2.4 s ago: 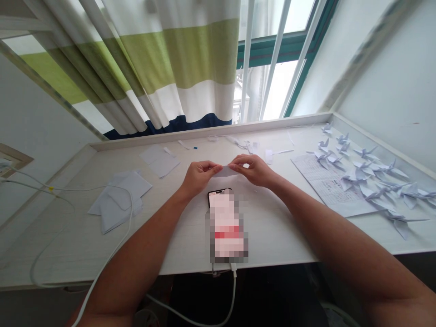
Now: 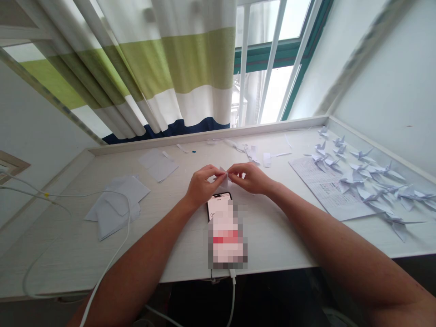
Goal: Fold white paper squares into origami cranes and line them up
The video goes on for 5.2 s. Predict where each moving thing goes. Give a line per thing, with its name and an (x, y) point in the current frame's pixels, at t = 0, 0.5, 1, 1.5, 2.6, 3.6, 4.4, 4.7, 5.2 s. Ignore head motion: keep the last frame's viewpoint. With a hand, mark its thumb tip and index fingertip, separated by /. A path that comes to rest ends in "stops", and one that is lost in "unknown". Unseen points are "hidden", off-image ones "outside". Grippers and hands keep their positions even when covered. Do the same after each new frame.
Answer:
folded white origami paper: (225, 176) (224, 177) (224, 171) (220, 165) (222, 173) (224, 171) (228, 173) stops
left hand: (226, 175)/(227, 176) (225, 172)/(222, 172) (221, 169)/(216, 166) (218, 168)/(220, 167) (225, 171)/(217, 166) (227, 171)/(226, 172) (234, 179)/(230, 180) stops
right hand: (229, 175)/(226, 180) (224, 174)/(222, 176) (226, 170)/(225, 168) (231, 167)/(223, 166) (222, 173)/(221, 167) (224, 171)/(230, 170) (225, 166)/(227, 172) (228, 161)/(227, 169) (228, 161)/(226, 170)

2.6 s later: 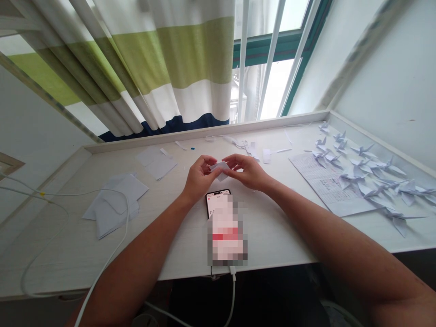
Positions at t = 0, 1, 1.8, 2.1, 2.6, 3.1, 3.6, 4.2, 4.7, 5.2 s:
left hand: (225, 168)/(216, 163) (227, 167)/(225, 169) (234, 175)/(230, 177) (233, 174)/(229, 174) (233, 175)/(230, 177) (233, 174)/(227, 182) (232, 170)/(225, 176) (229, 170)/(224, 176) (221, 165)/(216, 172) (225, 169)/(224, 174)
right hand: (221, 170)/(221, 164) (224, 168)/(230, 167) (225, 163)/(227, 169) (228, 158)/(227, 166) (227, 157)/(226, 166) (226, 159)/(231, 171) (227, 155)/(228, 166) (224, 158)/(228, 169) (229, 168)/(218, 164) (227, 165)/(226, 168)

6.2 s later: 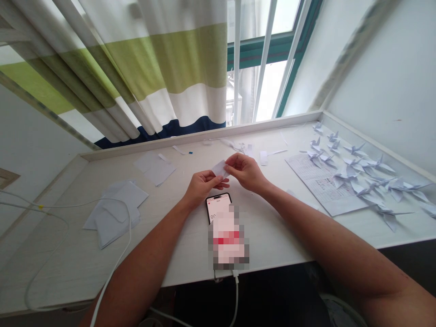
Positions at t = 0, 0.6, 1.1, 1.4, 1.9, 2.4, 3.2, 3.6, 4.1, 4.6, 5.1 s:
left hand: (227, 175)/(225, 176) (225, 173)/(224, 174) (225, 171)/(225, 172) (225, 172)/(226, 174) (228, 174)/(225, 176) (229, 175)/(226, 175) (230, 176)/(226, 175) (229, 177)/(226, 175) (228, 178)/(225, 178) (230, 180)/(225, 186) (228, 175)/(225, 177)
right hand: (223, 167)/(227, 165) (220, 169)/(222, 173) (222, 167)/(224, 174) (222, 166)/(225, 173) (223, 168)/(226, 167) (223, 167)/(225, 168) (223, 167)/(225, 162) (224, 166)/(225, 172) (223, 167)/(226, 173) (225, 171)/(221, 165) (227, 169)/(218, 165)

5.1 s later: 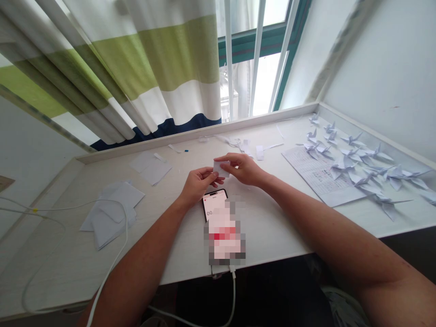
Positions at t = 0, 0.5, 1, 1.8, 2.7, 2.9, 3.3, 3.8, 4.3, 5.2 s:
right hand: (222, 165)/(213, 161) (222, 165)/(219, 164) (224, 166)/(223, 169) (216, 167)/(217, 156) (219, 161)/(215, 158) (214, 170)/(212, 159) (214, 167)/(214, 158) (214, 167)/(214, 159) (214, 165)/(213, 156) (214, 165)/(216, 154)

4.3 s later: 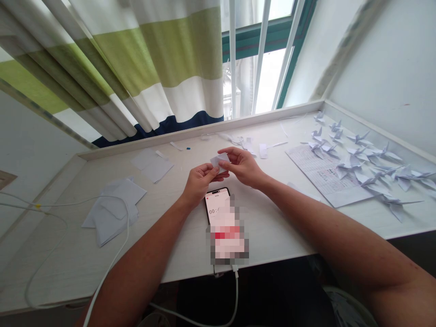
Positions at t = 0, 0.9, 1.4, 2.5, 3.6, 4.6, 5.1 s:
left hand: (223, 166)/(223, 168) (227, 168)/(225, 172) (222, 164)/(217, 166) (217, 163)/(217, 166) (213, 160)/(213, 166) (220, 166)/(220, 172) (214, 159)/(208, 165)
right hand: (217, 162)/(216, 154) (217, 163)/(219, 152) (217, 159)/(220, 164) (217, 166)/(222, 173) (214, 173)/(217, 167) (216, 176)/(219, 163) (217, 165)/(222, 166)

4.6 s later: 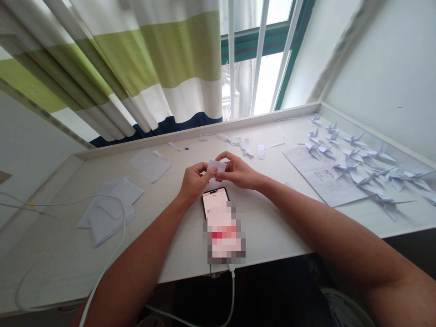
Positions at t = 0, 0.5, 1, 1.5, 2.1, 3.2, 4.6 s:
folded white origami paper: (217, 167) (211, 159) (210, 157) (204, 157) (210, 157) (211, 157) (212, 163)
left hand: (217, 166)/(217, 172) (211, 159)/(206, 165) (211, 158)/(215, 159) (205, 156)/(202, 158) (211, 160)/(208, 158) (215, 161)/(212, 158) (219, 166)/(219, 166)
right hand: (213, 176)/(216, 163) (214, 165)/(219, 166) (215, 166)/(214, 168) (215, 166)/(208, 164) (216, 162)/(215, 164) (215, 161)/(220, 154) (217, 161)/(218, 158)

